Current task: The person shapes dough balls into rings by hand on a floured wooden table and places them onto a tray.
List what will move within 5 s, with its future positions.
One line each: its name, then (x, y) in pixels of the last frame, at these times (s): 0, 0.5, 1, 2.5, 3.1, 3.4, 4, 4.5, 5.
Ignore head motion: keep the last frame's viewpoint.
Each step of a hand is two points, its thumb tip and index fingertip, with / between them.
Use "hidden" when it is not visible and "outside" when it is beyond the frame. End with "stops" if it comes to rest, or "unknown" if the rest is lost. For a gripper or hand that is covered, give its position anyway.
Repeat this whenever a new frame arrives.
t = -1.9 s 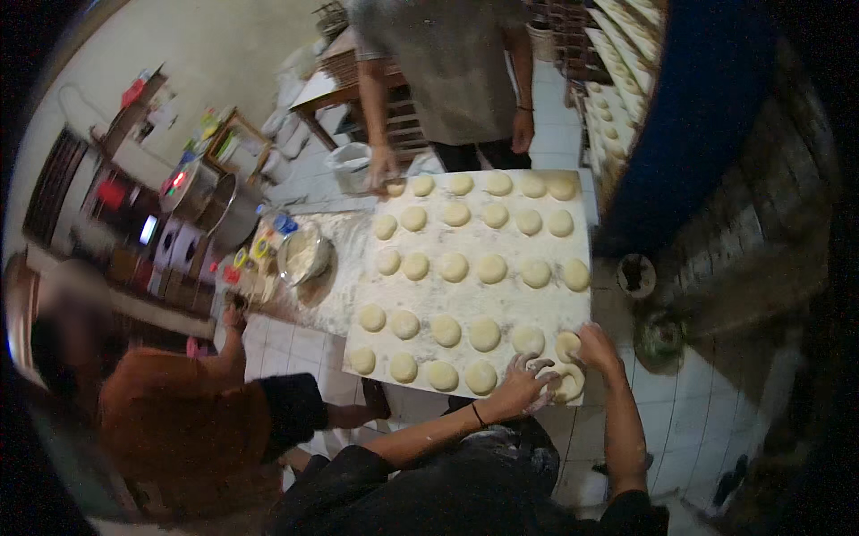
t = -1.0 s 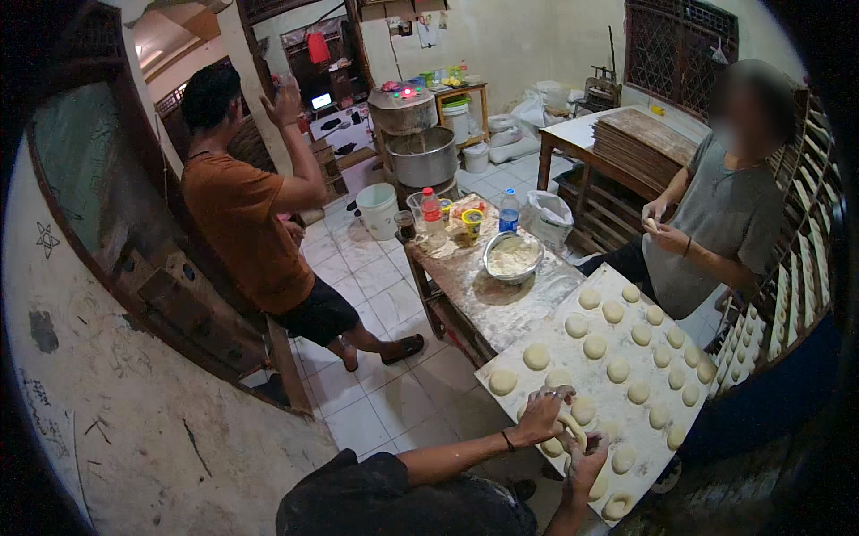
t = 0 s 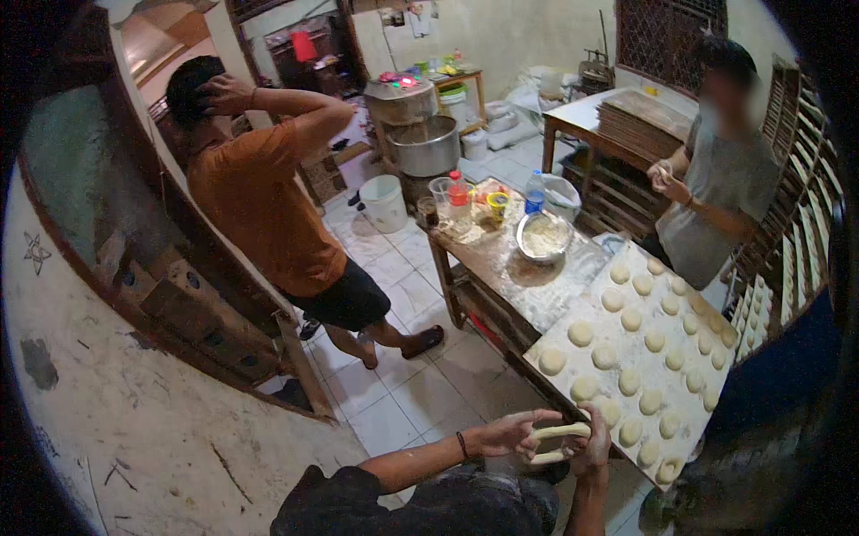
pale dough piece: (557, 442) (633, 432) (673, 453) (690, 431) stops
pale dough piece: (710, 399) (710, 399) (710, 399) (669, 403) (637, 420) (654, 413) (688, 430) (704, 395) (705, 394)
left hand: (538, 406)/(561, 412) (626, 407)/(632, 405) (686, 432)/(681, 418) (670, 399)/(680, 373) (643, 366)/(655, 379) (657, 365)/(666, 392) (702, 391)/(697, 404) (697, 403)/(704, 383) (686, 430)/(692, 413)
right hand: (586, 415)/(571, 410) (664, 433)/(659, 428) (690, 448)/(686, 444) (679, 416)/(688, 397) (674, 409)/(658, 398) (687, 406)/(681, 385) (709, 418)/(699, 413) (730, 407)/(724, 405) (679, 383)/(680, 376)

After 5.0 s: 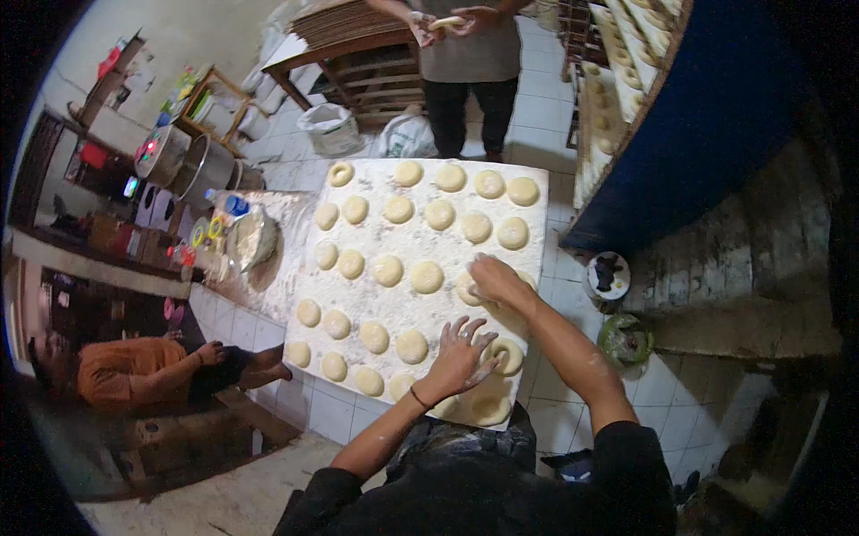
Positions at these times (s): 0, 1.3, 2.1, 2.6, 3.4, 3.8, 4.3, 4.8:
pale dough piece: (471, 288) (307, 376) (414, 333) (472, 291) (474, 283) stops
pale dough piece: (427, 277) (427, 277) (427, 277) (427, 277) (430, 281) (368, 332) (311, 374) (274, 416)
left hand: (493, 360)/(493, 334) (280, 360)/(300, 343) (394, 303)/(412, 300) (473, 278)/(465, 253) (417, 362)/(417, 338) (372, 333)/(373, 318) (315, 371)/(305, 348) (256, 397)/(281, 384)
right hand: (477, 285)/(477, 274) (336, 358)/(328, 335) (462, 317)/(453, 318) (496, 282)/(503, 274) (437, 283)/(442, 272) (385, 336)/(387, 321) (332, 370)/(332, 361) (287, 390)/(273, 378)

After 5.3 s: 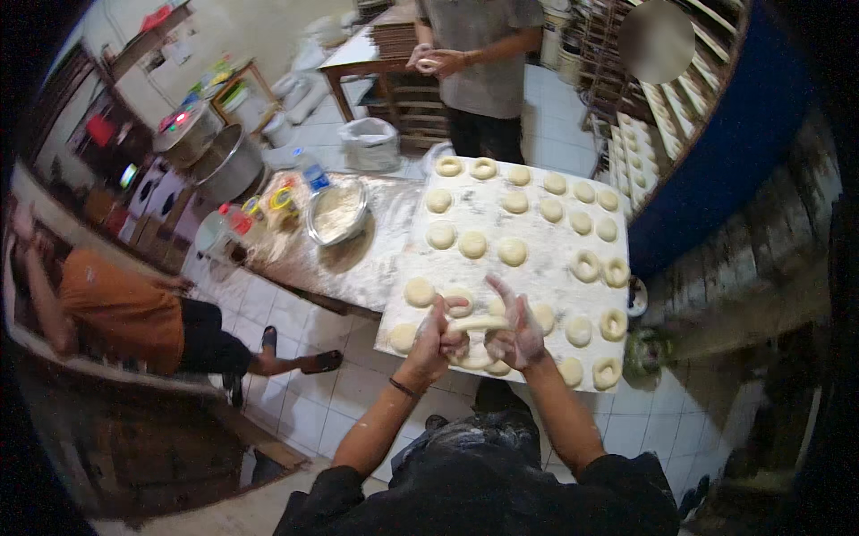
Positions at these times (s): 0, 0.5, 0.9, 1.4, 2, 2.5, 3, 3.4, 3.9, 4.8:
pale dough piece: (476, 338) (542, 305) (549, 258) stops
pale dough piece: (542, 319) (542, 319) (542, 319) (544, 324) (506, 328) (457, 377) (472, 391) (513, 328) (546, 311) (539, 348)
left hand: (434, 295)/(465, 306) (530, 269)/(538, 278) (541, 263)/(533, 240) (550, 291)/(548, 277) (509, 335)/(499, 311) (428, 372)/(445, 349) (459, 361)/(483, 367) (468, 307)/(499, 312) (548, 270)/(559, 285) (529, 317)/(526, 314)
right hand: (514, 301)/(488, 294) (556, 293)/(543, 291) (563, 285)/(569, 270) (541, 333)/(541, 320) (513, 326)/(510, 309) (479, 361)/(467, 335) (482, 363)/(465, 354) (547, 296)/(526, 293) (551, 283)/(540, 262) (556, 317)/(546, 318)

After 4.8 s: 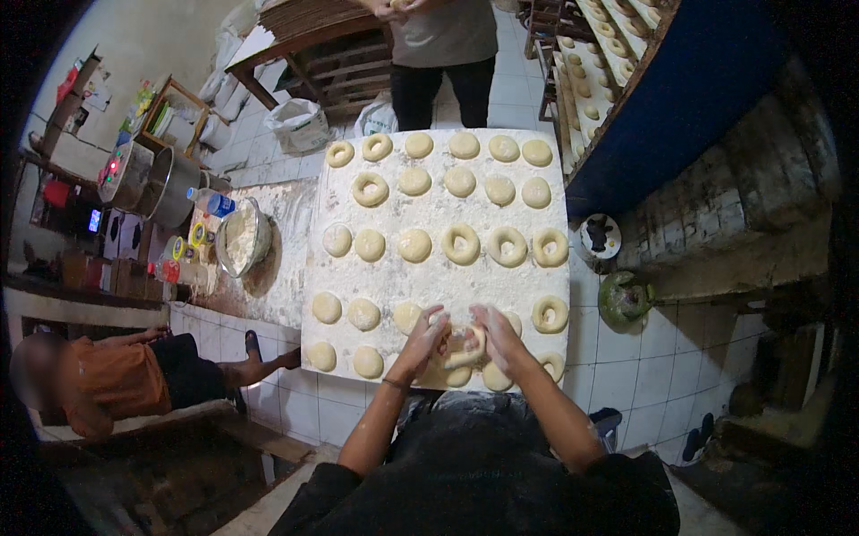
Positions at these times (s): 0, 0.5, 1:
pale dough piece: (463, 347) (460, 314) (457, 313)
left hand: (442, 317)/(446, 308) (454, 329)/(451, 305) (457, 338)/(460, 321)
right hand: (478, 310)/(470, 309) (504, 319)/(507, 298) (506, 340)/(507, 320)

